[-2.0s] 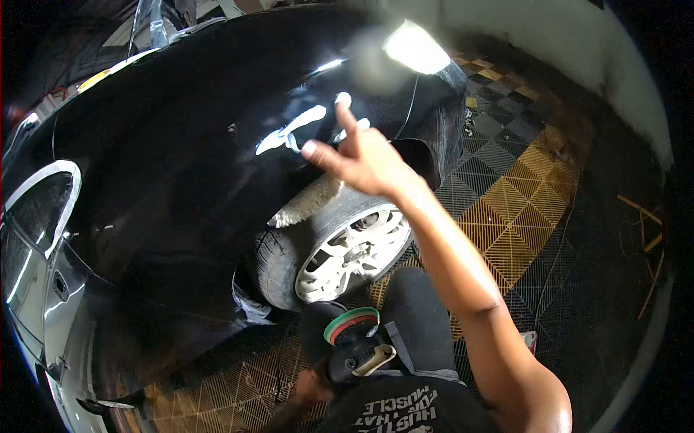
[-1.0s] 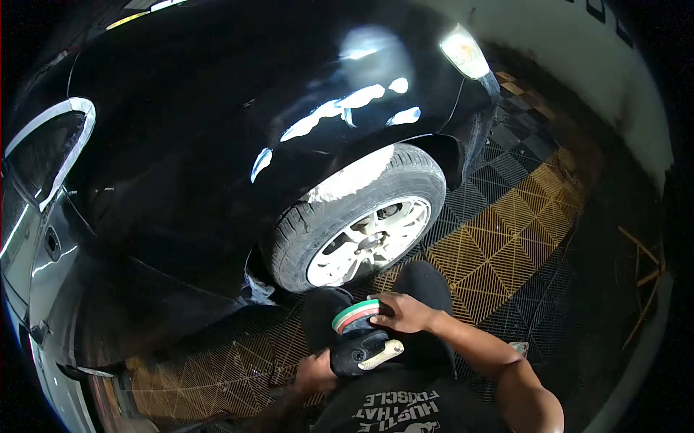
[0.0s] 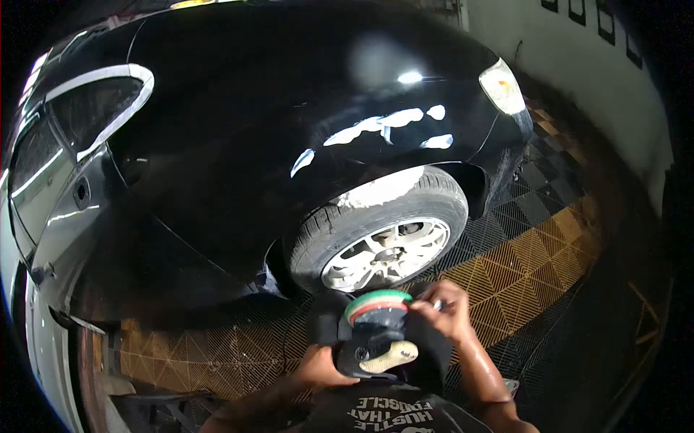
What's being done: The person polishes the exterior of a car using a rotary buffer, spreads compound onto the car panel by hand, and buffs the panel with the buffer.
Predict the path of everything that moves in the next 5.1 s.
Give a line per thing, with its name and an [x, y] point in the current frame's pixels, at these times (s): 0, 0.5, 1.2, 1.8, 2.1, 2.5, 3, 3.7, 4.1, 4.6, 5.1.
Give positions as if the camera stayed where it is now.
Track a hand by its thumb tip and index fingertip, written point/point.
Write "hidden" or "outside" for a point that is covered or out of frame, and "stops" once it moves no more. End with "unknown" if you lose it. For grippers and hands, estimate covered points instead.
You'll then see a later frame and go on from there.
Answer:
rotary buffer with green pad: [374, 345] [495, 202] [435, 188] [330, 231] [462, 174] [432, 177] [271, 228] [181, 255] [286, 235] [497, 169] [511, 150]
left hand: [361, 376]/[355, 337] [505, 268]/[483, 231] [455, 244]/[449, 225] [377, 277]/[378, 233] [485, 222]/[479, 211] [460, 230]/[454, 213] [307, 279]/[307, 231] [191, 293]/[209, 237] [327, 279]/[334, 228] [521, 210]/[513, 204] [534, 192]/[526, 182]
right hand: [416, 309]/[428, 304] [418, 310]/[427, 299] [407, 302]/[413, 293] [394, 312]/[402, 289] [437, 288]/[444, 277] [419, 292]/[425, 280] [335, 309]/[341, 288] [286, 309]/[289, 275] [360, 311]/[369, 292] [469, 282]/[473, 269] [488, 262]/[489, 251]

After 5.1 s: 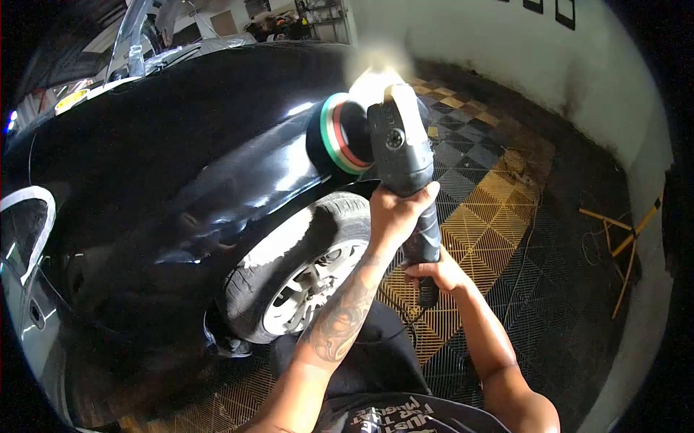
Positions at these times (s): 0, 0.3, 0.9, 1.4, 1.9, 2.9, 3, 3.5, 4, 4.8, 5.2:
rotary buffer with green pad: [399, 155] [391, 168] [364, 181] [375, 180] [425, 167] [438, 156] [437, 150] [426, 173] [428, 163] [365, 233] [350, 248]
left hand: [433, 192]/[423, 183] [430, 202]/[418, 189] [404, 218]/[394, 207] [416, 214]/[406, 205] [459, 195]/[451, 194] [469, 175]/[461, 179] [469, 171]/[462, 178] [461, 197]/[452, 198] [460, 191]/[450, 188] [388, 274]/[378, 261] [377, 286]/[368, 267]
right hand: [410, 271]/[408, 259] [410, 281]/[408, 266] [390, 295]/[386, 277] [403, 291]/[399, 274] [446, 272]/[442, 262] [461, 260]/[457, 254] [462, 258]/[458, 251] [449, 284]/[445, 276] [446, 275]/[442, 267] [347, 331]/[345, 312] [338, 338]/[336, 316]

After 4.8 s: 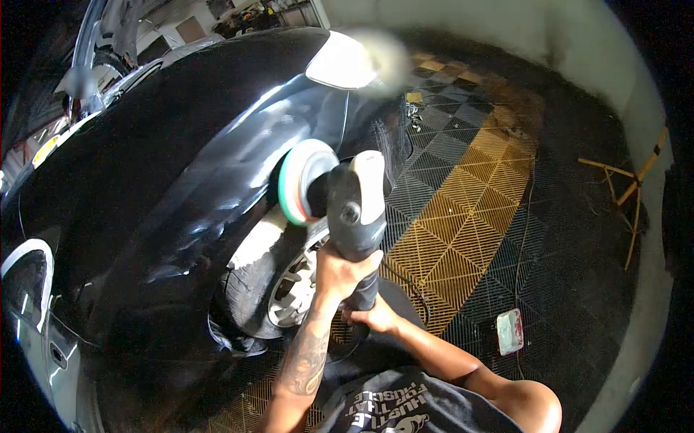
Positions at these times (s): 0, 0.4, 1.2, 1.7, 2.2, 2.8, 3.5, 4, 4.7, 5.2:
rotary buffer with green pad: [349, 214] [337, 232] [254, 323] [280, 279] [211, 355] [219, 347] [311, 249] [240, 305] [252, 367] [268, 356]
white fluffy cloth: [257, 239] [257, 239] [257, 239] [257, 239] [257, 239] [254, 233] [257, 228] stops
left hand: [376, 254]/[365, 242] [366, 269]/[355, 250] [299, 346]/[276, 309] [312, 324]/[293, 291] [251, 377]/[237, 333] [266, 372]/[253, 327] [330, 305]/[322, 278] [265, 347]/[233, 317] [263, 370]/[259, 348] [294, 349]/[286, 341]
right hand: [348, 316]/[343, 297] [341, 324]/[337, 302] [317, 346]/[308, 333] [323, 340]/[321, 327] [280, 244]/[276, 252] [266, 214]/[272, 228] [343, 337]/[346, 328] [315, 337]/[310, 327] [314, 337]/[303, 326] [328, 332]/[316, 321]

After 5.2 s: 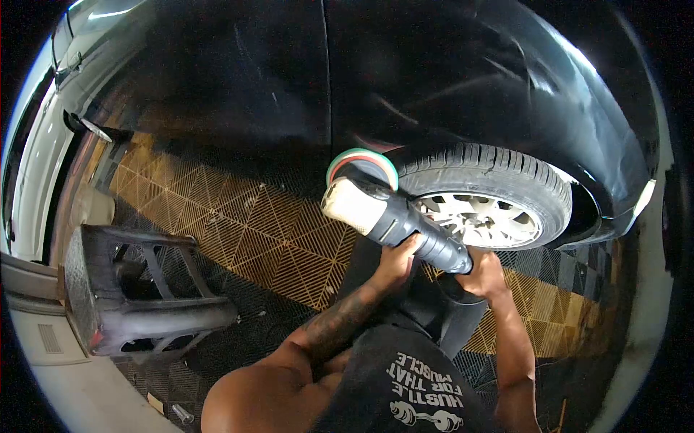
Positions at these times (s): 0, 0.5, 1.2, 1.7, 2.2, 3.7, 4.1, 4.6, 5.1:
rotary buffer with green pad: [385, 214] [363, 206] [357, 184] [357, 175] [344, 162] [312, 97] [425, 127] [479, 146] [559, 185]
left hand: [415, 240]/[419, 228] [389, 222]/[403, 210] [402, 217]/[406, 181] [400, 215]/[402, 180] [396, 204]/[399, 164] [378, 157]/[381, 95] [485, 227]/[476, 157] [521, 258]/[533, 196] [568, 273]/[577, 227]
right hand: [462, 271]/[464, 252] [453, 262]/[457, 243] [454, 248]/[460, 229] [444, 246]/[451, 228] [435, 243]/[445, 216] [409, 218]/[420, 190] [433, 255]/[445, 231] [457, 289]/[468, 266] [489, 297]/[493, 287]

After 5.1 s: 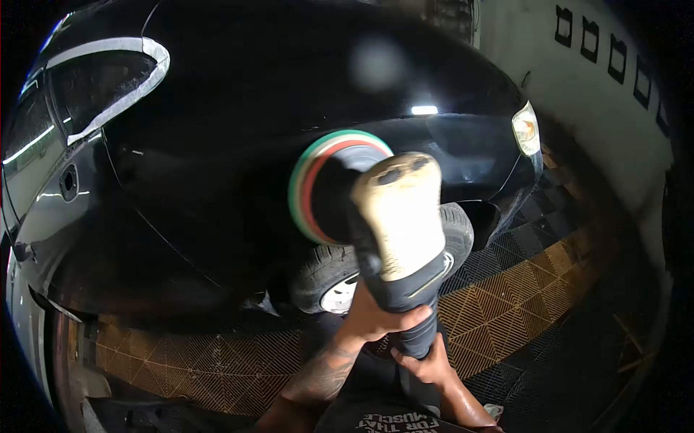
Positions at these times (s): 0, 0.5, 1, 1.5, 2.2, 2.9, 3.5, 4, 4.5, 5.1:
rotary buffer with green pad: [393, 233] [426, 222] [318, 248] [441, 222] [439, 220] [447, 219] [440, 224] [432, 233] [329, 270] [350, 249]
left hand: [423, 312]/[420, 261] [455, 296]/[450, 265] [373, 326]/[380, 266] [470, 289]/[466, 263] [462, 290]/[459, 264] [466, 289]/[462, 263] [458, 293]/[456, 264] [449, 299]/[446, 269] [378, 334]/[383, 278] [400, 314]/[411, 261]
right hand: [393, 355]/[399, 342] [410, 350]/[414, 340] [383, 361]/[387, 344] [423, 348]/[429, 331] [419, 345]/[424, 327] [419, 345]/[425, 323] [415, 348]/[423, 326] [411, 349]/[417, 331] [390, 363]/[395, 343] [400, 363]/[406, 343]

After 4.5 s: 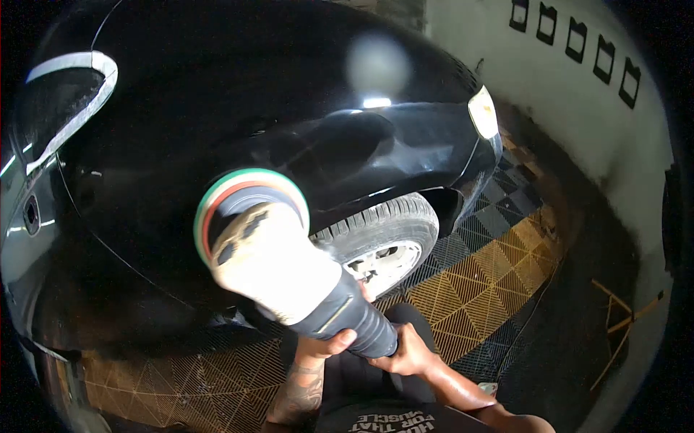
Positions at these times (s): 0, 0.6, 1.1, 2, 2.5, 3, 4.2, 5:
rotary buffer with green pad: [295, 276] [313, 252] [394, 214] [439, 190] [453, 180] [495, 194] [501, 190] [504, 189]
left hand: [354, 335]/[351, 278] [373, 313]/[378, 257] [456, 261]/[447, 228] [503, 223]/[477, 197] [501, 220]/[481, 197] [529, 219]/[516, 213] [538, 212]/[524, 208] [542, 208]/[530, 203]
right hand: [373, 360]/[374, 340] [383, 360]/[386, 339] [433, 319]/[427, 305] [472, 283]/[461, 270] [477, 278]/[467, 268] [506, 284]/[500, 276] [521, 278]/[511, 269] [523, 280]/[511, 267]

